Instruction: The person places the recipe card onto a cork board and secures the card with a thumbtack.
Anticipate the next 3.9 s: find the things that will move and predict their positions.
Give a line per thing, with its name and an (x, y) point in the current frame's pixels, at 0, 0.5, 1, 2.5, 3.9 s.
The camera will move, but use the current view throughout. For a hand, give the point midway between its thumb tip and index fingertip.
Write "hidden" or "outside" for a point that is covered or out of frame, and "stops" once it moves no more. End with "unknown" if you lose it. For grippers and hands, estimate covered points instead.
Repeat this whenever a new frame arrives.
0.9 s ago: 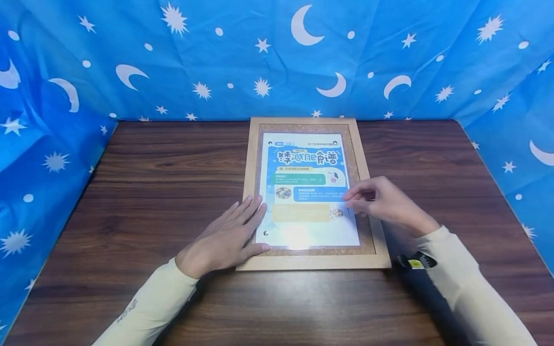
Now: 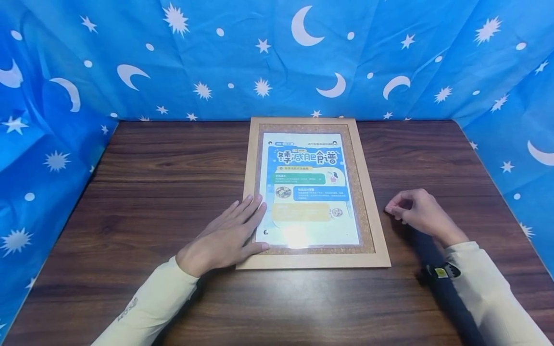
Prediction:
small thumbtack: (385, 210) (375, 204) (367, 206) (350, 234) (346, 234)
right hand: (374, 209) (363, 201) (357, 205) (339, 230) (338, 232)

